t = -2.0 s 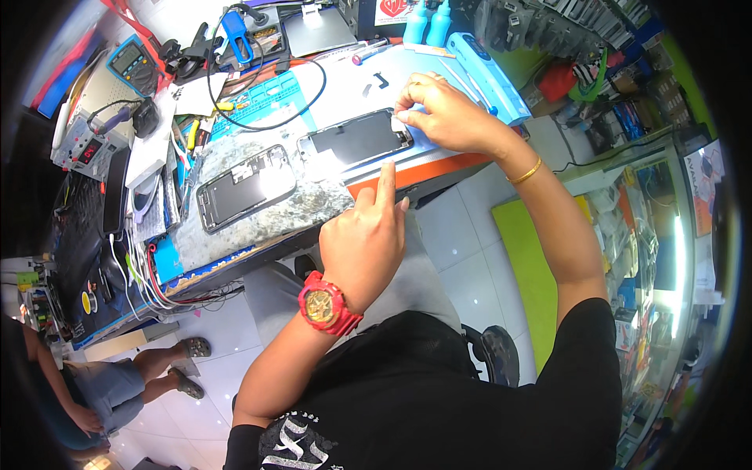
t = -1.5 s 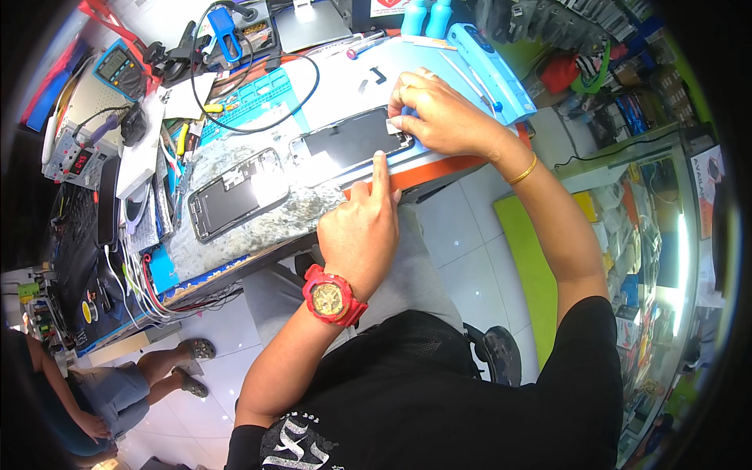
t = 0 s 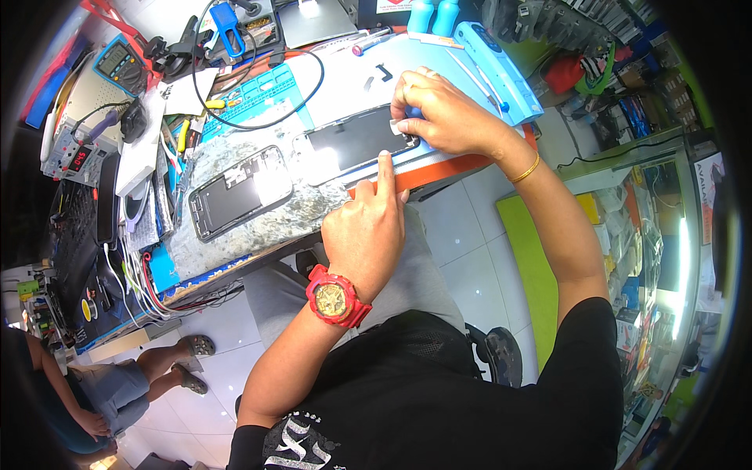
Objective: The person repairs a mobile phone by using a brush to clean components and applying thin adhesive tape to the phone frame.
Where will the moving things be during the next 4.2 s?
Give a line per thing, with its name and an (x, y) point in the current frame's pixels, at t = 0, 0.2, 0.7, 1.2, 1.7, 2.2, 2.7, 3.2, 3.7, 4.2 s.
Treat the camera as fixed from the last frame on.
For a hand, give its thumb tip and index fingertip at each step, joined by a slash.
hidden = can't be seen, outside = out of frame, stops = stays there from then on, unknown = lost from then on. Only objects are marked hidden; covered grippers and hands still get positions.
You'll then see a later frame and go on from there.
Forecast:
roll of cream adhesive tape: hidden hidden hidden hidden hidden hidden hidden hidden (358, 334) (63, 266)
left hand: (402, 196)/(382, 157) (401, 197)/(381, 158) (404, 198)/(382, 157) (400, 198)/(380, 159) (403, 197)/(383, 158) (402, 200)/(380, 158) (403, 202)/(379, 159) (408, 207)/(380, 161) (342, 340)/(337, 305) (70, 295)/(72, 293)
right hand: (400, 125)/(406, 115) (401, 127)/(401, 111) (416, 140)/(402, 124) (392, 155)/(396, 120) (397, 180)/(402, 131) (393, 170)/(402, 120) (389, 166)/(396, 120) (394, 158)/(407, 105) (370, 337)/(363, 335) (263, 319)/(235, 299)

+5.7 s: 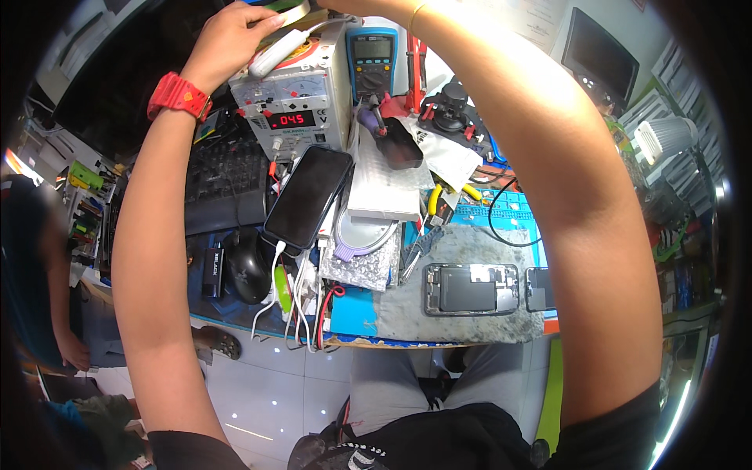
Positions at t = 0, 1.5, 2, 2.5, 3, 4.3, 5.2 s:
black phone display panel: (541, 289) (541, 289) (544, 283) (540, 281) (565, 255) (489, 260) (491, 261)
opened phone body: (470, 290) (470, 290) (475, 283) (470, 281) (493, 284) (484, 289) (484, 289)
left hand: (276, 20)/(269, 18) (359, 306)/(328, 236) (461, 316)/(466, 237) (457, 312)/(464, 241) (483, 313)/(494, 245) (478, 274)/(481, 266) (476, 271)/(479, 263)
right hand: outside (358, 103)/(344, 74) (559, 305)/(563, 259) (557, 303)/(556, 253) (571, 295)/(588, 227) (551, 313)/(551, 305) (530, 284)/(523, 273)

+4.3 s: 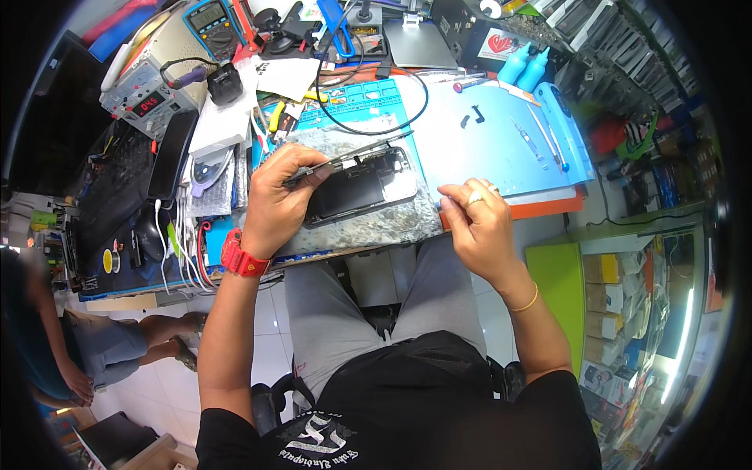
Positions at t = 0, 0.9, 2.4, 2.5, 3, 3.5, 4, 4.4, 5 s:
left hand: (325, 173)/(323, 163) (327, 171)/(327, 162) (331, 163)/(331, 155) stops
right hand: (448, 202)/(445, 192) (410, 173)/(398, 162) (409, 171)/(398, 158) (408, 172)/(398, 163) (407, 170)/(398, 159) (411, 167)/(397, 153) (411, 172)/(400, 161) (411, 172)/(401, 162) (405, 169)/(402, 165)

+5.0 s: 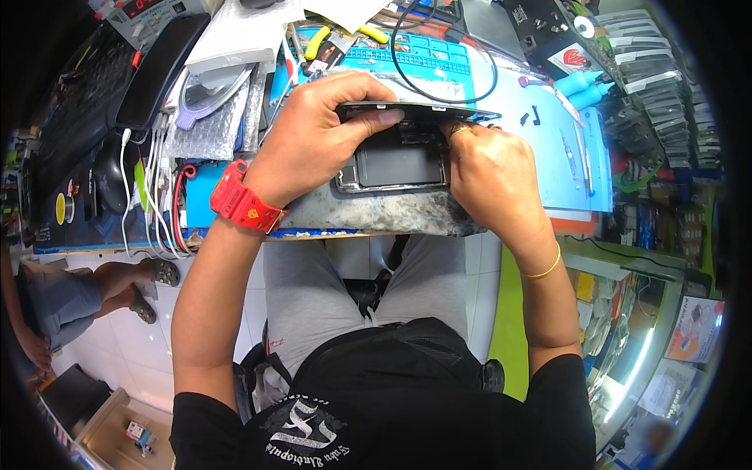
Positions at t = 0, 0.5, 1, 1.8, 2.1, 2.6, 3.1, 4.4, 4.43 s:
left hand: (391, 120)/(391, 108) (393, 122)/(394, 107) (393, 120)/(392, 109) (383, 113)/(377, 98) (381, 111)/(374, 99) (380, 110)/(373, 96) (380, 111)/(375, 101) (380, 117)/(376, 106) (380, 117)/(376, 106)
right hand: (461, 150)/(457, 145) (471, 154)/(462, 138) (465, 155)/(454, 139) (483, 157)/(473, 134) (467, 157)/(458, 138) (461, 147)/(450, 135) (475, 151)/(464, 135) (449, 160)/(429, 144) (449, 160)/(429, 144)

